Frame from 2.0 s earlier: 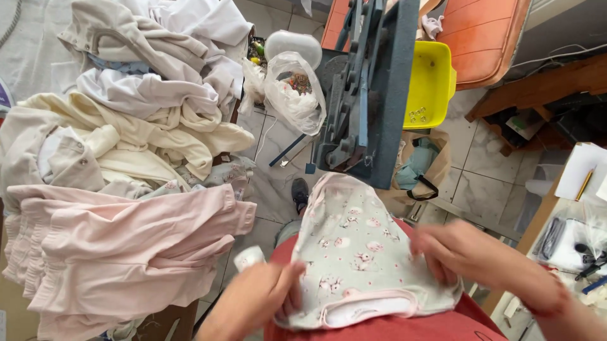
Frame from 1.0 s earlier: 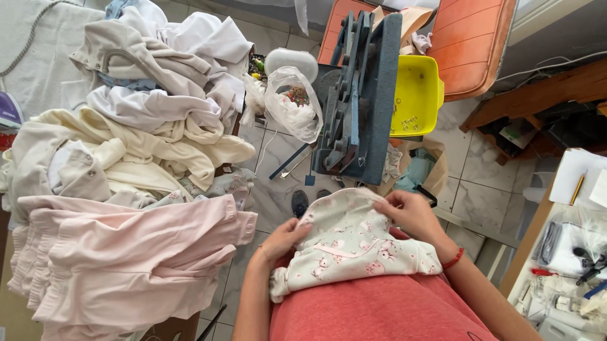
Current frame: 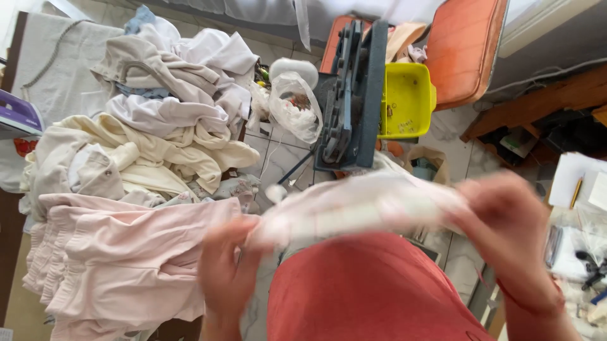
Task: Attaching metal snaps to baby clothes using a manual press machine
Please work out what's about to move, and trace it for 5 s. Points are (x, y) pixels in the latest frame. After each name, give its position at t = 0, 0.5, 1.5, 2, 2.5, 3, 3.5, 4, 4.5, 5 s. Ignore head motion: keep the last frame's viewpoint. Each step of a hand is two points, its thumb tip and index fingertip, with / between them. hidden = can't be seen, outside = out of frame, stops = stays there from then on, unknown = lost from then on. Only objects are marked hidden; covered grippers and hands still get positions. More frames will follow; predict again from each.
pale green printed baby bodysuit with pink trim: (351, 210) (360, 301) (366, 282) (335, 238) (328, 229) (337, 226) (343, 228) (341, 231) (327, 223) (320, 229)
left hand: (264, 237)/(255, 241) (297, 277)/(315, 273) (355, 249)/(365, 240) (320, 242)/(309, 249) (316, 239)/(301, 236) (322, 237)/(309, 230) (325, 237)/(314, 232) (321, 238)/(311, 233) (311, 231)/(299, 231) (305, 237)/(294, 235)
right hand: (450, 217)/(465, 212) (413, 283)/(391, 291) (362, 246)/(383, 215) (377, 80)/(383, 84) (354, 127)/(355, 118) (335, 161)/(328, 151) (328, 168)/(327, 151) (394, 105)/(396, 99) (359, 138)/(356, 134) (319, 170)/(324, 155)

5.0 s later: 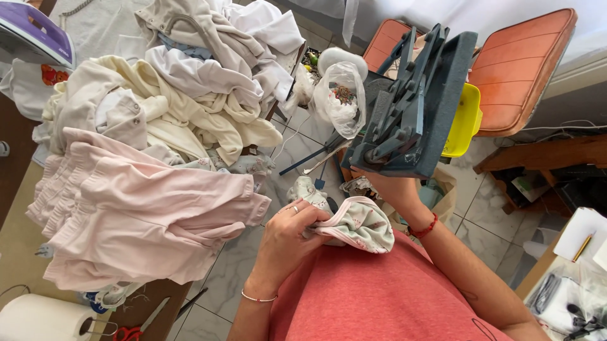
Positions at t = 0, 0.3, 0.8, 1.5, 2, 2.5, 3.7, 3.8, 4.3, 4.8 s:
left hand: (335, 228)/(325, 224) (326, 226)/(319, 222) (325, 230)/(320, 221) (314, 229)/(310, 234) (324, 242)/(315, 235) (328, 254)/(317, 247) (360, 222)/(358, 213) (360, 216)/(361, 210) (364, 224)/(365, 217) (374, 228)/(360, 218)
right hand: (353, 166)/(361, 152) (383, 197)/(366, 201) (374, 222)/(367, 224) (405, 223)/(412, 218) (387, 241)/(382, 228) (390, 217)/(390, 198) (369, 211)/(371, 203) (368, 213)/(369, 204) (371, 218)/(369, 216) (376, 226)/(367, 219)

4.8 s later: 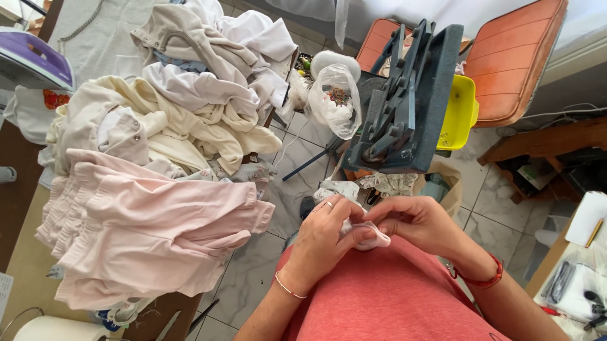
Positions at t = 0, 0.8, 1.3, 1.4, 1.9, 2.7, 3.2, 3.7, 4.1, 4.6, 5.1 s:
pale green printed baby bodysuit with pink trim: (362, 230) (349, 183) (345, 182) (345, 181) (345, 176) (345, 214) (366, 203) (356, 199) (359, 196) (365, 199) (369, 202)
left hand: (374, 229)/(360, 220) (343, 161)/(342, 163) (342, 159)/(341, 162) (343, 161)/(341, 164) (340, 157)/(341, 161) (360, 190)/(358, 184) (372, 207)/(370, 209) (367, 198)/(365, 196) (366, 197)/(365, 194) (370, 201)/(367, 197) (372, 203)/(370, 203)
right hand: (377, 226)/(368, 220) (395, 179)/(385, 168) (391, 177)/(385, 166) (390, 176)/(384, 164) (387, 178)/(380, 163) (368, 190)/(369, 184) (422, 101)/(425, 103) (422, 95)/(425, 103) (388, 135)/(385, 130) (378, 166)/(372, 161) (434, 139)/(438, 137)

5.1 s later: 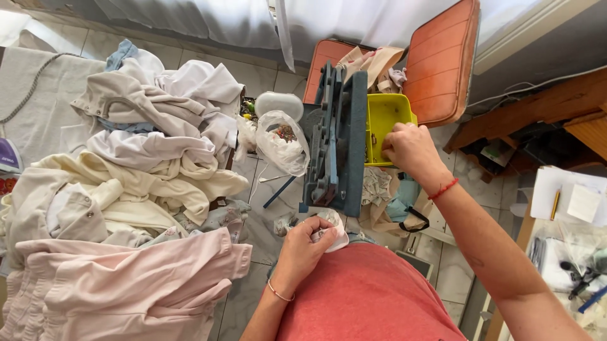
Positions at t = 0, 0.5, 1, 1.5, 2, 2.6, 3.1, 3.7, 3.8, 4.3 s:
pale green printed baby bodysuit with pink trim: (331, 231) (325, 228) (314, 225) (317, 232) (316, 219) (311, 216) (316, 216) (299, 202) (310, 221) (324, 231)
left hand: (334, 231)/(333, 231) (328, 227)/(327, 225) (318, 227)/(320, 223) (318, 228)/(321, 225) (303, 196)/(303, 197) (300, 192)/(303, 192) (299, 192)/(303, 193) (309, 209)/(310, 206) (318, 222)/(319, 217) (334, 224)/(334, 226)
right hand: (384, 151)/(388, 149) (365, 159)/(362, 153) (350, 180)/(343, 176) (330, 218)/(324, 207) (341, 192)/(333, 186) (345, 196)/(335, 188) (368, 220)/(358, 214) (338, 215)/(336, 206) (339, 220)/(339, 211) (364, 143)/(373, 150)

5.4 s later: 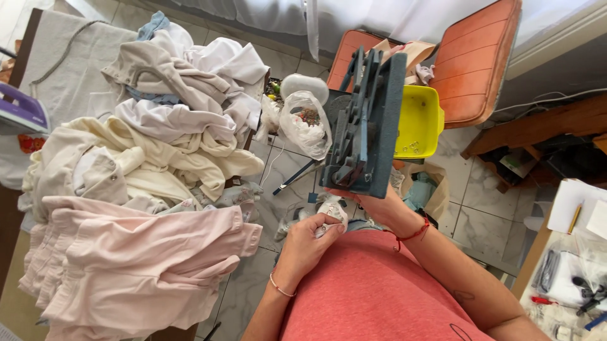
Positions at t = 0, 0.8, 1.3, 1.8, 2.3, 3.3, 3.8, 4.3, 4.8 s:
pale green printed baby bodysuit with pink trim: (329, 218) (330, 216) (327, 211) (310, 218) (310, 230) outside (90, 281) (87, 274) (117, 264)
left hand: (340, 228)/(341, 226) (339, 224)/(339, 228) (337, 219)/(338, 222) (326, 227)/(327, 223) (323, 238)/(325, 234) outside (48, 325)/(46, 317) (46, 323)/(54, 319) (102, 324)/(104, 327)
right hand: (341, 176)/(333, 167) (407, 138)/(411, 144) (415, 135)/(412, 138) (344, 170)/(349, 172) (340, 175)/(340, 175) (177, 290)/(186, 285) (112, 230)/(95, 225) (105, 218)/(100, 206) (155, 243)/(160, 235)

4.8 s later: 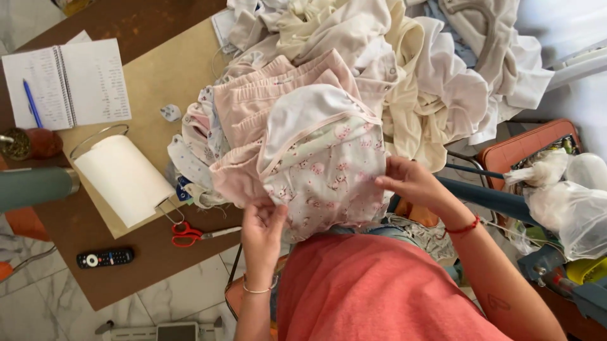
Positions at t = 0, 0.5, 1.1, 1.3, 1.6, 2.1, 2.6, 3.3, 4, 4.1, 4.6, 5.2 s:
pale green printed baby bodysuit with pink trim: (324, 166) (326, 169) (322, 152) (320, 146) (320, 148) (321, 140) (324, 147) (321, 152) (308, 155) (309, 155) (319, 158) (319, 160)
left hand: (283, 206)/(272, 203) (281, 202)/(270, 194) (275, 143)/(267, 149) (284, 129)/(269, 133) (282, 105)/(262, 110) (284, 95)/(269, 93) (280, 157)/(268, 157) (271, 173)/(268, 173) (254, 157)/(247, 166) (256, 151)/(248, 153) (284, 110)/(272, 87) (289, 108)/(271, 108)
right hand: (370, 182)/(371, 175) (378, 164)/(380, 145) (366, 111)/(368, 112) (342, 112)/(348, 105) (326, 94)/(334, 90) (322, 81)/(325, 63) (372, 101)/(366, 96) (363, 121)/(368, 124) (288, 164)/(276, 130) (283, 163)/(271, 124) (303, 83)/(288, 74) (307, 99)/(301, 95)

